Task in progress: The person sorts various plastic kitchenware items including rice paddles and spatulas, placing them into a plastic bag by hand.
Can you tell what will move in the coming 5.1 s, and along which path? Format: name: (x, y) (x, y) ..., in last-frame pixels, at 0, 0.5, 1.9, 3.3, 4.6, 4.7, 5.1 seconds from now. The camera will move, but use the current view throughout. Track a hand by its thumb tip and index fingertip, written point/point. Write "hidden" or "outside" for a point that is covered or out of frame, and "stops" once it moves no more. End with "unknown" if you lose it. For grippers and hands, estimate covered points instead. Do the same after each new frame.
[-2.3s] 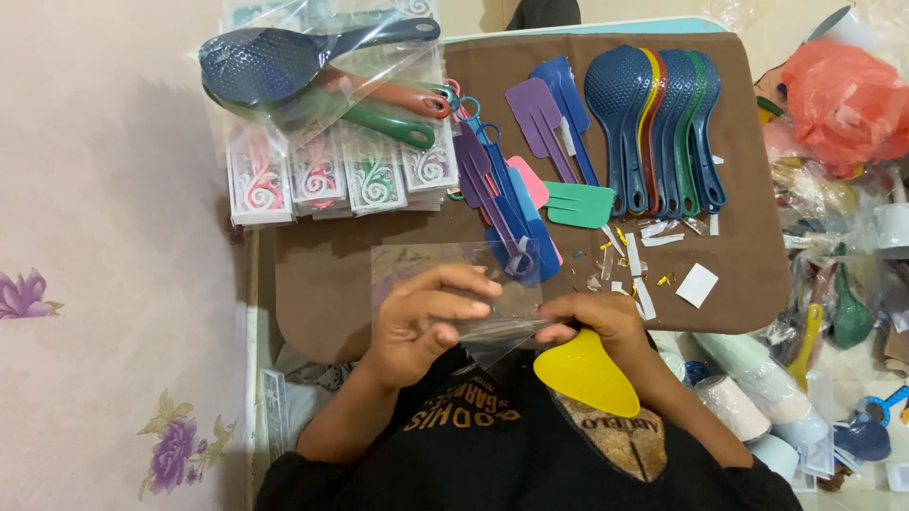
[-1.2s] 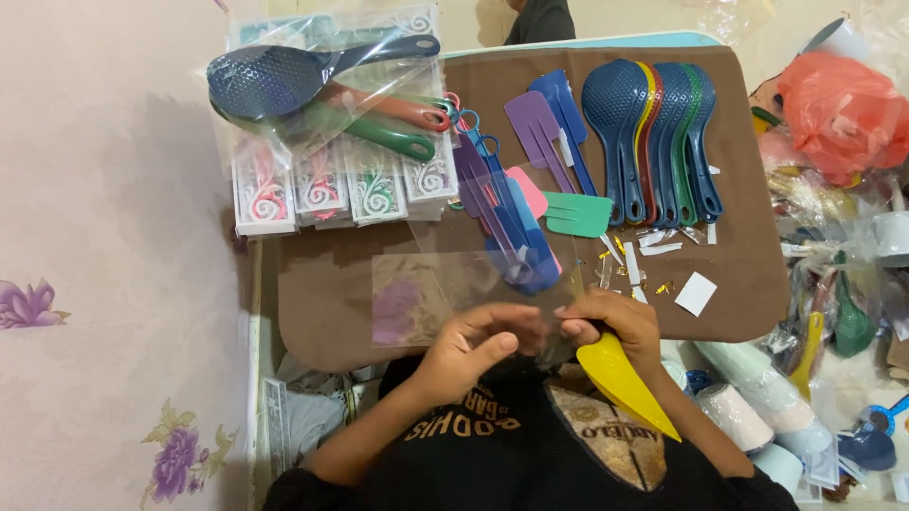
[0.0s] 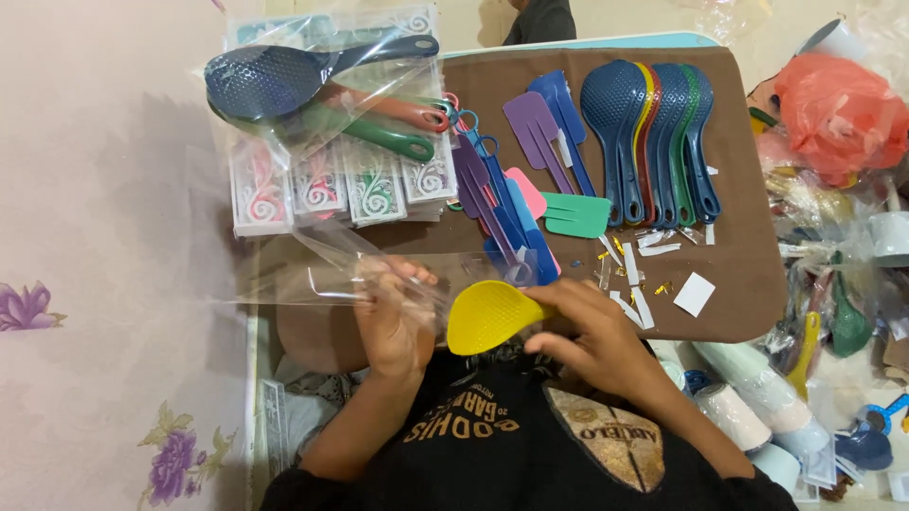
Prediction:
yellow rice paddle: (508, 311) (517, 296) (513, 311) (490, 309) (442, 248) (442, 247) (451, 246)
clear plastic bag: (334, 270) (336, 274) (351, 287) (384, 296) (432, 248) (435, 247) (446, 246)
left hand: (388, 278)/(382, 268) (404, 282)/(395, 271) (453, 300)/(433, 291) (476, 304)/(457, 296) (472, 289)/(468, 270) (476, 292)/(472, 272) (512, 323)/(504, 290)
right hand: (524, 342)/(526, 293) (530, 313)/(528, 295) (531, 329)/(530, 308) (523, 337)/(527, 311) (526, 342)/(519, 321) (525, 340)/(518, 319) (524, 333)/(510, 317)

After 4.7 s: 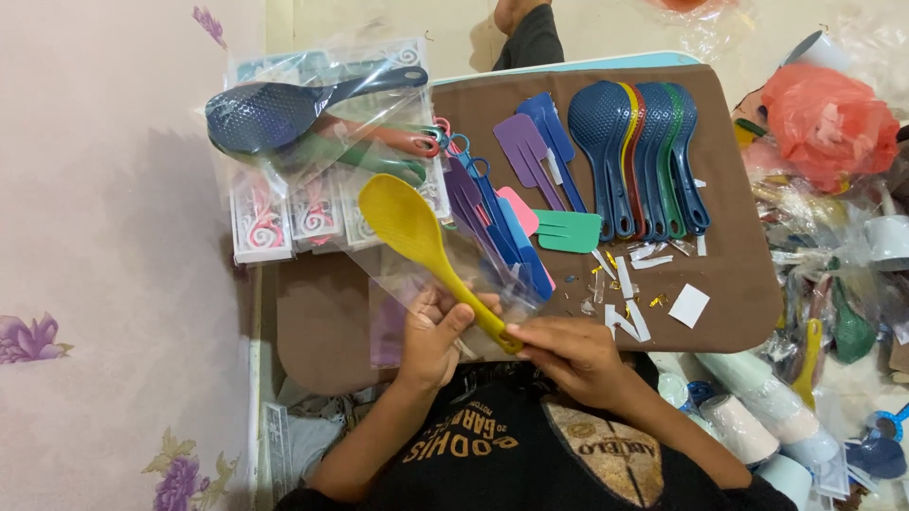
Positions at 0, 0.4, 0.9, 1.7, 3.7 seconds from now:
yellow rice paddle: (433, 261) (442, 259) (427, 275) (461, 255) (573, 178)
clear plastic bag: (426, 261) (437, 259) (422, 272) (461, 258) (569, 178)
left hand: (468, 304)/(465, 284) (505, 333)/(497, 301) (477, 312)/(467, 281) (499, 335)/(544, 324) (359, 282)/(448, 265)
right hand: (519, 349)/(510, 329) (518, 342)/(502, 328) (508, 357)/(489, 324) (514, 362)/(508, 347) (538, 298)/(562, 256)

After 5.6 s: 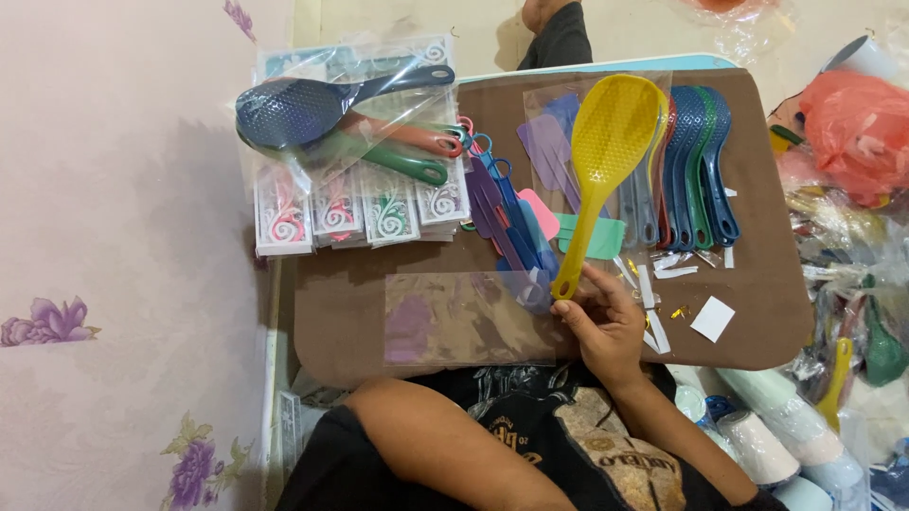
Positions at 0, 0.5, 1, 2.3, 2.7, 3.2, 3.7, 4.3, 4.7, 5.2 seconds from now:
yellow rice paddle: (596, 185) (593, 184) (605, 181) (699, 217) (698, 187) (636, 203) (547, 136) (397, 284) (384, 280) (384, 280)
clear plastic bag: (592, 185) (589, 184) (601, 181) (704, 216) (703, 190) (640, 203) (557, 141) (406, 290) (387, 291) (387, 291)
clear plastic bag: (469, 318) (469, 318) (469, 318) (469, 318) (469, 318) (469, 318) (469, 318) (490, 332) (491, 306) (515, 301)
right hand: (558, 303)/(585, 260) (557, 303)/(582, 259) (563, 306)/(589, 262) (591, 334)/(631, 301) (606, 326)/(644, 289) (585, 331)/(616, 291) (583, 290)/(589, 239) (508, 292)/(489, 255) (657, 238)/(662, 210) (564, 306)/(555, 279)

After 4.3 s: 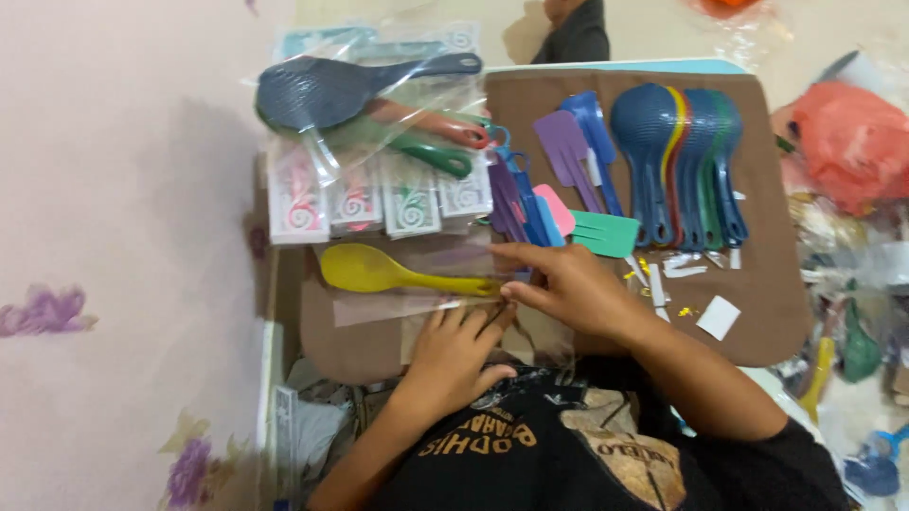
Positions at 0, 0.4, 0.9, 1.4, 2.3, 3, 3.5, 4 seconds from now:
clear plastic bag: (409, 284) (390, 284) stops
clear plastic bag: (490, 329) (491, 304) (517, 299) (501, 304) (603, 244) (566, 246) (558, 267) (555, 240)
purple spatula: (508, 210) (508, 210) (508, 210) (507, 216) (536, 241) (546, 230) (543, 241) (540, 221)
left hand: (522, 374)/(506, 323) (500, 330)/(509, 318) (458, 334)/(469, 326) (457, 314)/(452, 309) (563, 276)/(569, 260) (334, 473)/(329, 488) unknown
right hand: (513, 290)/(495, 252) (662, 243)/(670, 216) (567, 306)/(560, 279) (528, 296)/(544, 268) (640, 274)/(648, 240) (565, 274)/(568, 250) (561, 284)/(564, 263) (616, 404)/(623, 405)

